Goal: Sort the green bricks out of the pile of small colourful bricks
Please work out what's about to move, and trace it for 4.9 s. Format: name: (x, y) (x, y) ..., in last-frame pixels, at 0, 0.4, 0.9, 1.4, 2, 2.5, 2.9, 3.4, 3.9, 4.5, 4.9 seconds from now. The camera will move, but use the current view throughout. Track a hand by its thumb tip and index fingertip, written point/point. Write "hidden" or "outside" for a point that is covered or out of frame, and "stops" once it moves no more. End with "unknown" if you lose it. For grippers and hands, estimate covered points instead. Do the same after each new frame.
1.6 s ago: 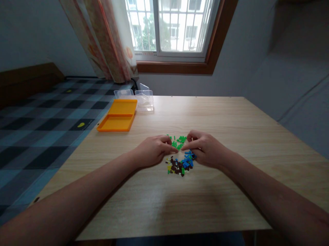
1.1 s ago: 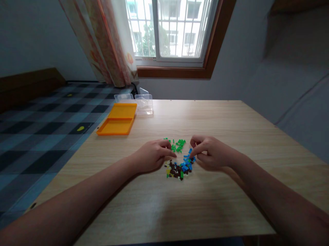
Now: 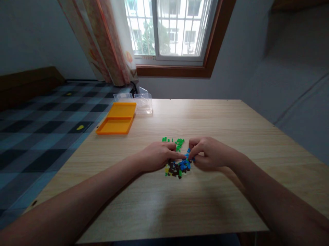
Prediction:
long green brick: (180, 174) (180, 174) (180, 174) (180, 174) (180, 174) (180, 174) (181, 174) (182, 173) (166, 144) (165, 144) hidden
small green brick: (188, 160) (187, 160) (180, 154) hidden hidden hidden hidden hidden hidden hidden hidden
left hand: (169, 157)/(185, 159) (168, 157)/(182, 161) (170, 154)/(179, 160) (169, 154)/(180, 158) (168, 159)/(181, 163) (183, 182)/(179, 170) (181, 180)/(179, 172) (180, 175)/(179, 175) (165, 148)/(166, 149) (162, 146)/(163, 147) (179, 164)/(186, 160)
right hand: (198, 157)/(188, 164) (197, 158)/(187, 164) (189, 154)/(181, 158) (196, 154)/(187, 158) (198, 159)/(188, 164) (195, 158)/(190, 163) (197, 156)/(190, 160) (196, 155)/(190, 160) (196, 159)/(189, 163) (196, 160)/(191, 164) (195, 166)/(190, 170)

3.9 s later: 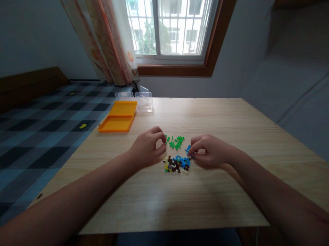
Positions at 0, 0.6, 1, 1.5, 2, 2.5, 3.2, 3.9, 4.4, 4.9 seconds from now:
left hand: (165, 145)/(166, 146) (162, 144)/(163, 145) (179, 160)/(186, 157) (180, 163)/(186, 160) (180, 164)/(187, 159) (180, 165)/(186, 161) (181, 167)/(187, 158) (174, 147)/(177, 146) (174, 147)/(177, 146) (173, 148)/(177, 143)
right hand: (195, 156)/(188, 160) (196, 157)/(191, 161) (195, 162)/(190, 167) (196, 160)/(193, 166) (194, 157)/(188, 162) (194, 155)/(191, 160) (197, 158)/(190, 163) stops

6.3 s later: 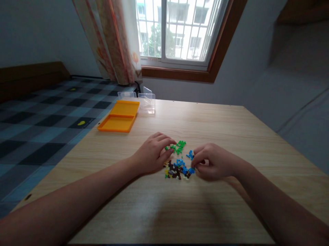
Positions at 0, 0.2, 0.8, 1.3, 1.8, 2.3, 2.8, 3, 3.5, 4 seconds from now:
left hand: (173, 150)/(176, 147) (173, 150)/(177, 147) (168, 154)/(177, 157) (169, 154)/(179, 157) (165, 159)/(177, 166) (165, 159)/(178, 166) (172, 156)/(180, 158) (169, 160)/(182, 160) (165, 165)/(181, 169) (169, 164)/(183, 160)
right hand: (200, 167)/(192, 173) (199, 166)/(190, 171) (193, 158)/(182, 159) (194, 167)/(182, 171) (192, 165)/(182, 168) (196, 165)/(186, 168) (192, 163)/(178, 165) (195, 164)/(181, 167) (194, 163)/(183, 168) (193, 159)/(185, 163)

